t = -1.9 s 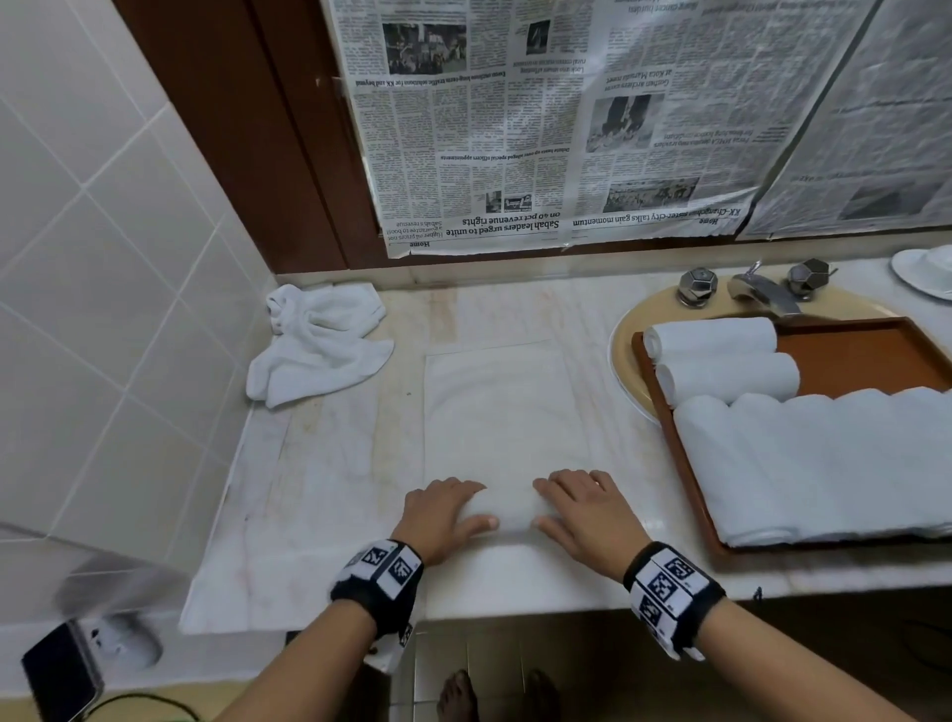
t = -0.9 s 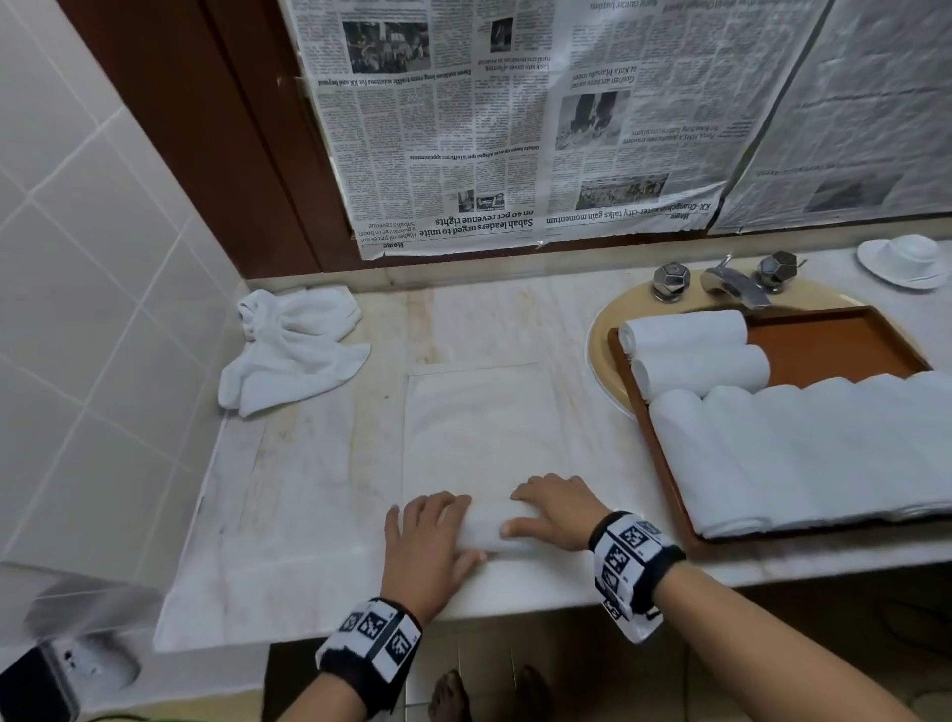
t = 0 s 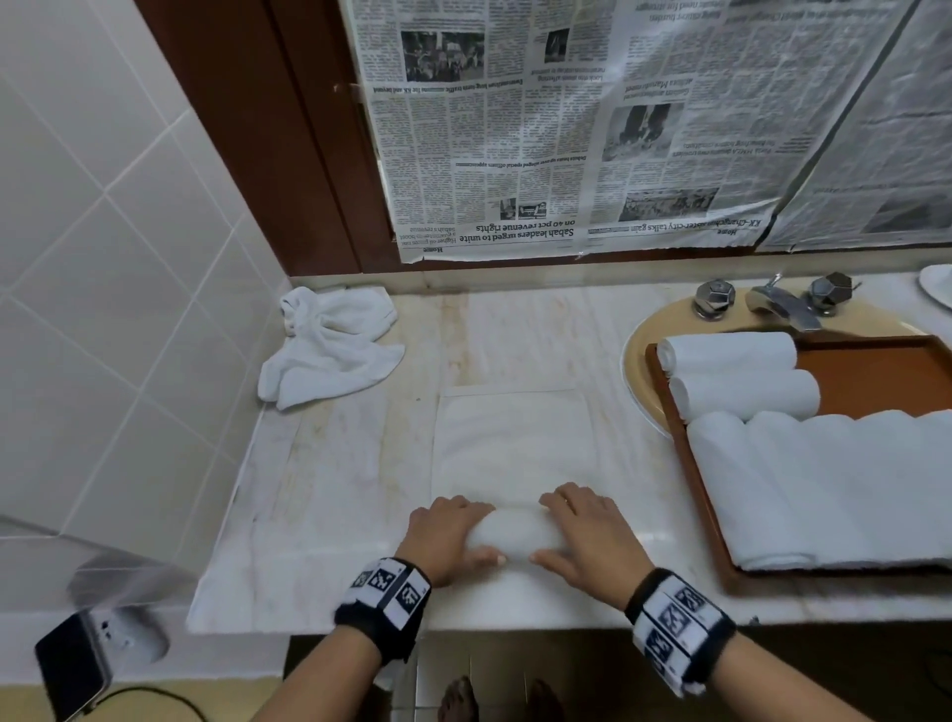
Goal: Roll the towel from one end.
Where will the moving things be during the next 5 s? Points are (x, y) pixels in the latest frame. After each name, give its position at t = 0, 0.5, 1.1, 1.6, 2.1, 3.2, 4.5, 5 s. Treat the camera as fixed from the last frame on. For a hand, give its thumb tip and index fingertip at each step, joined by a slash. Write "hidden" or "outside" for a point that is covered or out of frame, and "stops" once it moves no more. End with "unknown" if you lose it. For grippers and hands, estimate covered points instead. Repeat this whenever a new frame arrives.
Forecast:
white towel (first, rolled up): (513, 488) (521, 497) (524, 506) (525, 502) (526, 517) (531, 521) (533, 511) (539, 507)
left hand: (504, 554)/(493, 509) (515, 544)/(497, 499) (522, 543)/(503, 495) (524, 533)/(506, 490) (531, 538)/(514, 523) (525, 538)/(509, 494) (525, 504)/(493, 493) (528, 538)/(511, 475)
right hand: (532, 557)/(541, 513) (526, 523)/(538, 522) (529, 529)/(541, 523) (534, 535)/(540, 504) (546, 562)/(558, 511) (547, 552)/(554, 493) (555, 526)/(580, 506) (566, 524)/(577, 476)

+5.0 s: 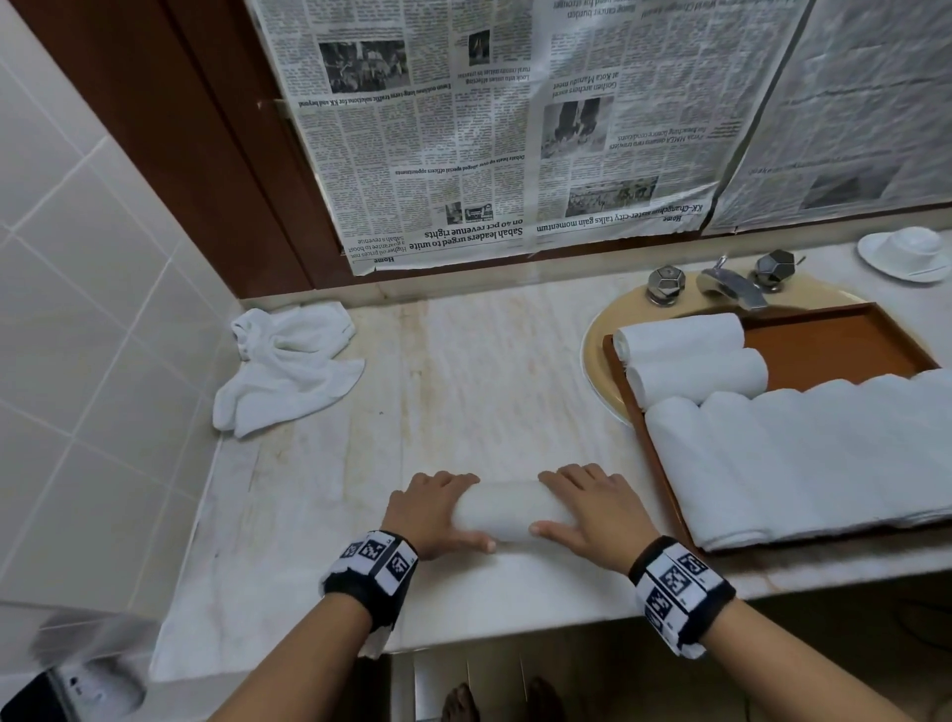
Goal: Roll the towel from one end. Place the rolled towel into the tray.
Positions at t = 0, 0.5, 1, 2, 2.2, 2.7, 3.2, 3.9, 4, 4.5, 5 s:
white towel (first, rolled up): (506, 511) (513, 506) (514, 516) (528, 490) (591, 446) (861, 325) (872, 339) (863, 357) stops
left hand: (496, 543)/(478, 481) (487, 545)/(481, 480) (493, 554)/(483, 491) (489, 525)/(491, 480) (551, 478)/(550, 433) (816, 345)/(796, 318) (848, 357)/(818, 334) (859, 367)/(804, 364) (865, 360)/(802, 360) (864, 370)/(819, 369) (852, 370)/(801, 371)
right hand: (532, 526)/(542, 476) (554, 534)/(547, 472) (538, 542)/(545, 486) (567, 507)/(574, 457) (640, 459)/(642, 413) (924, 336)/(904, 304) (923, 342)/(899, 319) (911, 350)/(889, 326) (912, 346)/(894, 331) (909, 357)/(889, 340) (911, 350)/(897, 343)

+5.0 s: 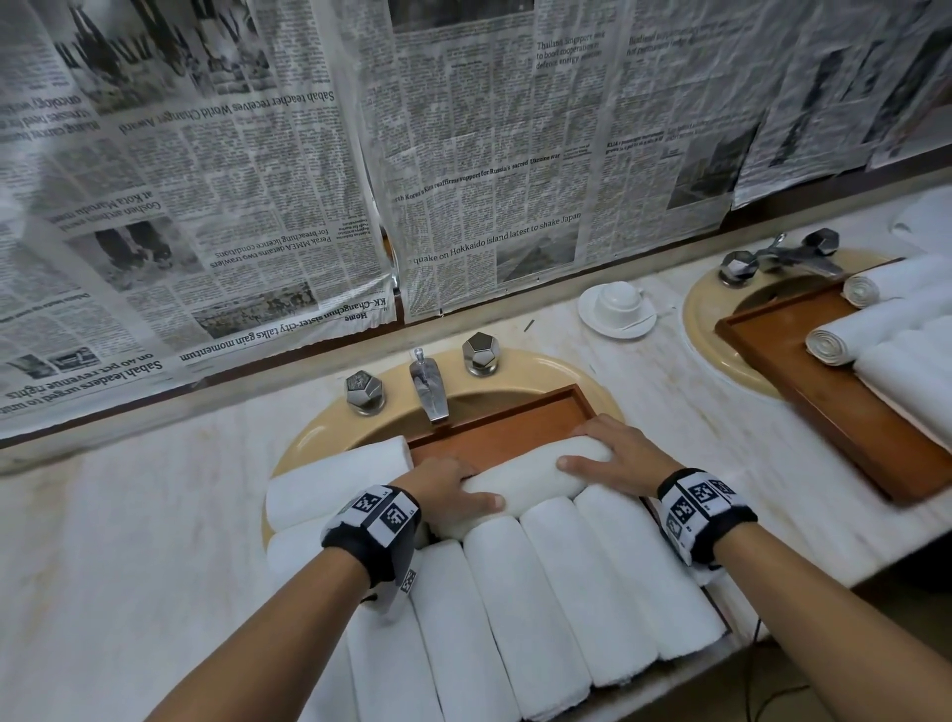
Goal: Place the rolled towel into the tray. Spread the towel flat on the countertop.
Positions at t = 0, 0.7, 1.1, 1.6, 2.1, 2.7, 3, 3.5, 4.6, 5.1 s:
left hand: (504, 499)/(480, 491) (502, 512)/(472, 502) (496, 507)/(477, 482) (492, 514)/(477, 495) (457, 504)/(441, 489) (138, 713)/(145, 646) outside outside outside outside
right hand: (563, 461)/(566, 443) (561, 471)/(565, 458) (560, 478)/(562, 428) (552, 494)/(563, 435) (541, 497)/(553, 434) outside/(257, 598) outside outside outside outside

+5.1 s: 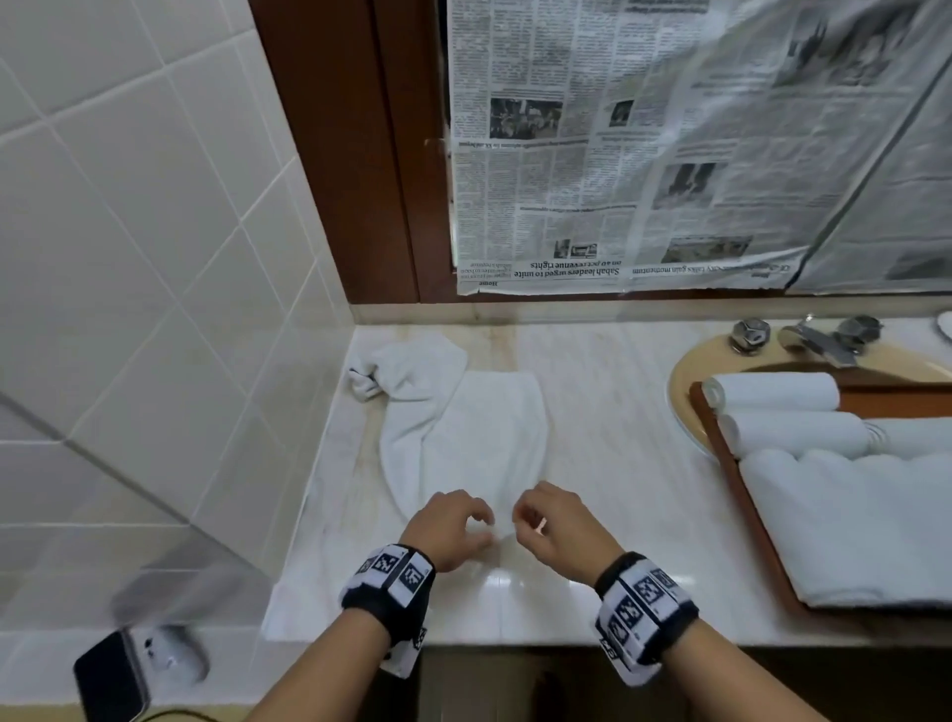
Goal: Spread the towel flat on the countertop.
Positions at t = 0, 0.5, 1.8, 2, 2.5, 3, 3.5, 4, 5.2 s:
white towel with small label: (458, 436) (466, 451) (440, 469) (439, 464) (441, 462) (441, 460) (450, 465) (458, 460) (533, 564)
left hand: (495, 533)/(495, 514) (538, 531)/(522, 504) (536, 494)/(512, 480) (505, 487)/(499, 483) (509, 489)/(496, 485) (502, 499)/(490, 478) (418, 513)/(426, 506) (403, 485)/(404, 494) (508, 590)/(516, 573)
right hand: (517, 523)/(515, 525) (553, 523)/(541, 510) (518, 452)/(518, 456) (535, 451)/(529, 455) (517, 502)/(527, 486) (518, 485)/(520, 476) (568, 457)/(561, 455) (579, 459)/(582, 461) (564, 515)/(558, 517)

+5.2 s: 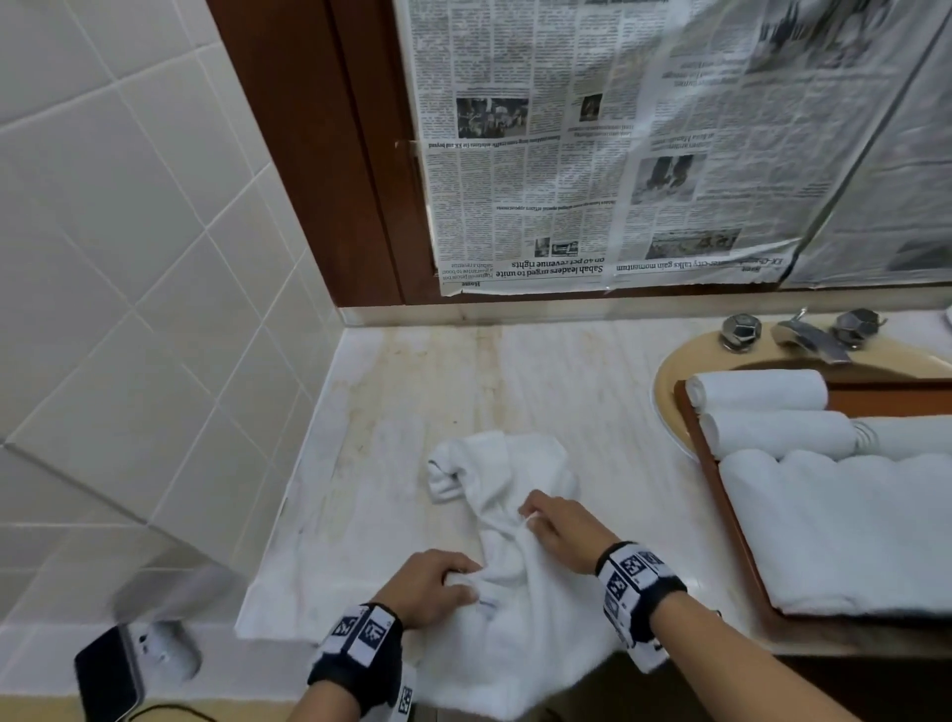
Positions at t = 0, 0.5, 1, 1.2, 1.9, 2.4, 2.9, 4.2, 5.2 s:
white towel with small label: (513, 566) (548, 654) (560, 688) (554, 682) outside (554, 650) (505, 575) (518, 437) (527, 530)
left hand: (474, 592)/(484, 574) (495, 680)/(508, 620) (513, 657)/(525, 603) (517, 682)/(531, 608) (413, 603)/(418, 602) (379, 493)/(368, 503) (352, 403)/(354, 404) (436, 336)/(440, 338) (480, 378)/(472, 361)
right hand: (533, 516)/(529, 519) (570, 696)/(576, 706) (614, 609)/(609, 607) (597, 648)/(591, 642) (714, 583)/(720, 592) (730, 483)/(736, 490) (672, 394)/(678, 403) (586, 325)/(588, 324) (547, 376)/(554, 355)

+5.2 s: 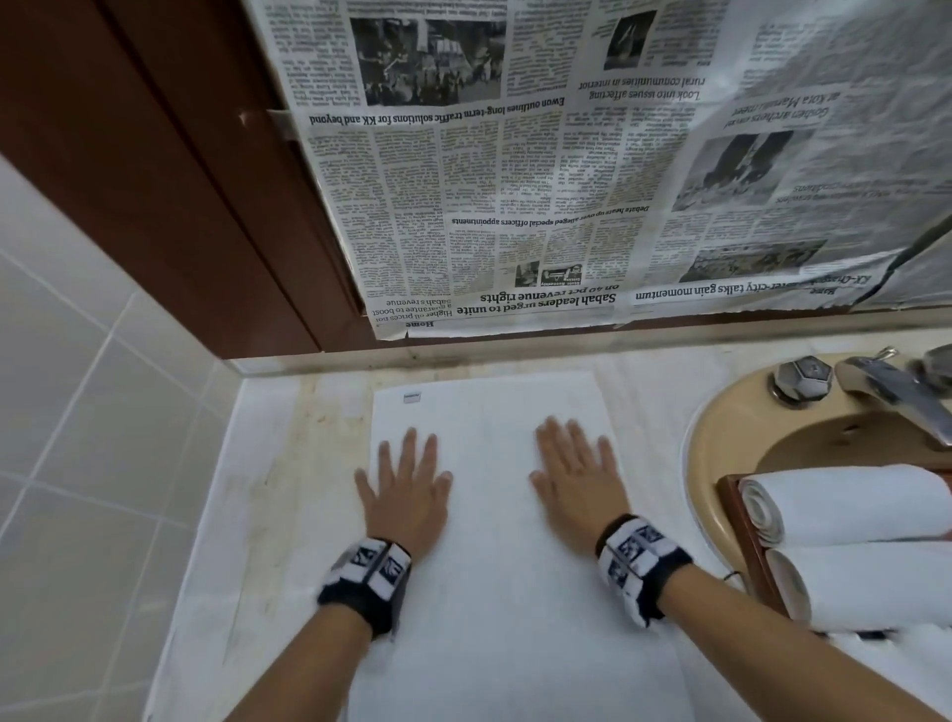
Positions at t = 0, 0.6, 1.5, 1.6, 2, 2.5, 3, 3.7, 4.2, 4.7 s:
left hand: (441, 471)/(429, 436) (467, 527)/(453, 479) (404, 621)/(382, 569) (435, 645)/(412, 583) (409, 666)/(391, 604) (408, 704)/(393, 624) (474, 563)/(460, 513) (458, 458)/(447, 421) (511, 435)/(497, 410) (632, 426)/(604, 409)
right hand: (539, 469)/(547, 427) (510, 530)/(517, 480) (606, 597)/(624, 539) (571, 626)/(590, 565) (591, 655)/(604, 589) (608, 683)/(622, 608) (529, 586)/(519, 518) (539, 461)/(538, 424) (634, 496)/(653, 481) (646, 518)/(652, 514)

